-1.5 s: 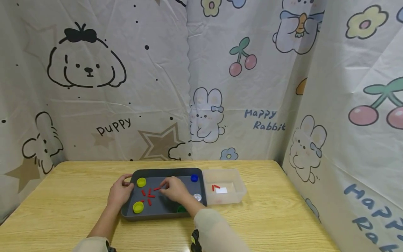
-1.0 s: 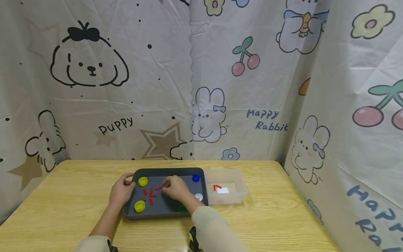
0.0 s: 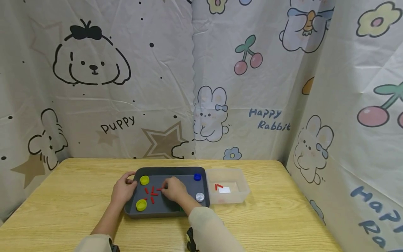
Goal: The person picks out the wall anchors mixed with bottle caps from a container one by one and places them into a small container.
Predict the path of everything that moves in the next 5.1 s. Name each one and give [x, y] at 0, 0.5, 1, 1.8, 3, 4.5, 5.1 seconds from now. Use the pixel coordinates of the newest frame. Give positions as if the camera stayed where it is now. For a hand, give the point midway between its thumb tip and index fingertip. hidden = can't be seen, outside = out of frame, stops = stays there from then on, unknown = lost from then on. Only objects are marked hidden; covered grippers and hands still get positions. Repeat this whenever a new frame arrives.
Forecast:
red wall anchor: [159, 190] [166, 188] [167, 184] [179, 178] [214, 173] [227, 173] [226, 184]
right hand: [164, 188] [169, 186] [170, 184] [181, 177] [217, 173] [228, 174] [227, 173]

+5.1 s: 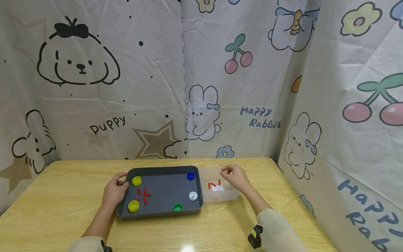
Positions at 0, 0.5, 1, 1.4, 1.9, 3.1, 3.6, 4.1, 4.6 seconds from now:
right hand: [220, 172] [212, 169] [200, 169] [190, 172] [174, 179] [149, 196] [146, 199] [148, 201] [152, 198]

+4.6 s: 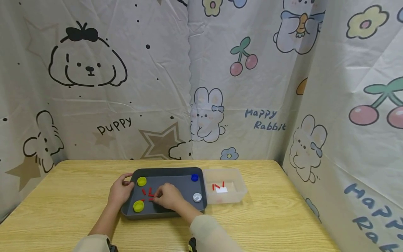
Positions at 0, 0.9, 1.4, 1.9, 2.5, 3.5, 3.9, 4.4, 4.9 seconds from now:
red wall anchor: [152, 201] [162, 195] [169, 192] [179, 188] [191, 184] [211, 178] [217, 180] stops
right hand: [157, 198] [166, 195] [172, 191] [182, 187] [194, 184] [214, 179] [220, 180] stops

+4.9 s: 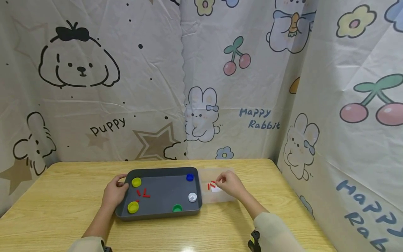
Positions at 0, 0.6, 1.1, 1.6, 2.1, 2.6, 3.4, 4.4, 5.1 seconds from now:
right hand: [216, 182] [215, 182] [213, 179] [199, 178] [186, 179] [174, 183] [157, 190] [149, 195] [150, 195]

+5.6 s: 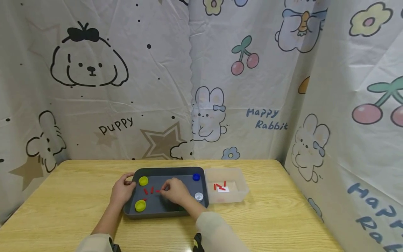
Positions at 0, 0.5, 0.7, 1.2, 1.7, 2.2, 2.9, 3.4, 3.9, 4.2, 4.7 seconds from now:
red wall anchor: [158, 191] [164, 190] [166, 189] [170, 189] [178, 187] [187, 185] [203, 180] [213, 179] [218, 180] stops
right hand: [163, 190] [168, 189] [169, 188] [173, 188] [180, 187] [190, 184] [205, 180] [216, 179] [220, 181] stops

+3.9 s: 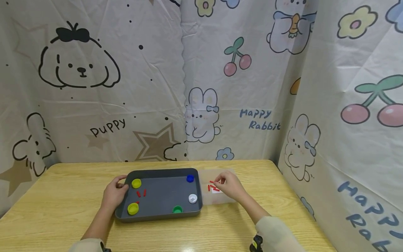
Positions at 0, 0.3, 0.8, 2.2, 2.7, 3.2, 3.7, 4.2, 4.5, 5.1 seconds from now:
right hand: [214, 182] [216, 182] [216, 182] [206, 176] [197, 173] [184, 174] [167, 179] [155, 186] [150, 188] [147, 191]

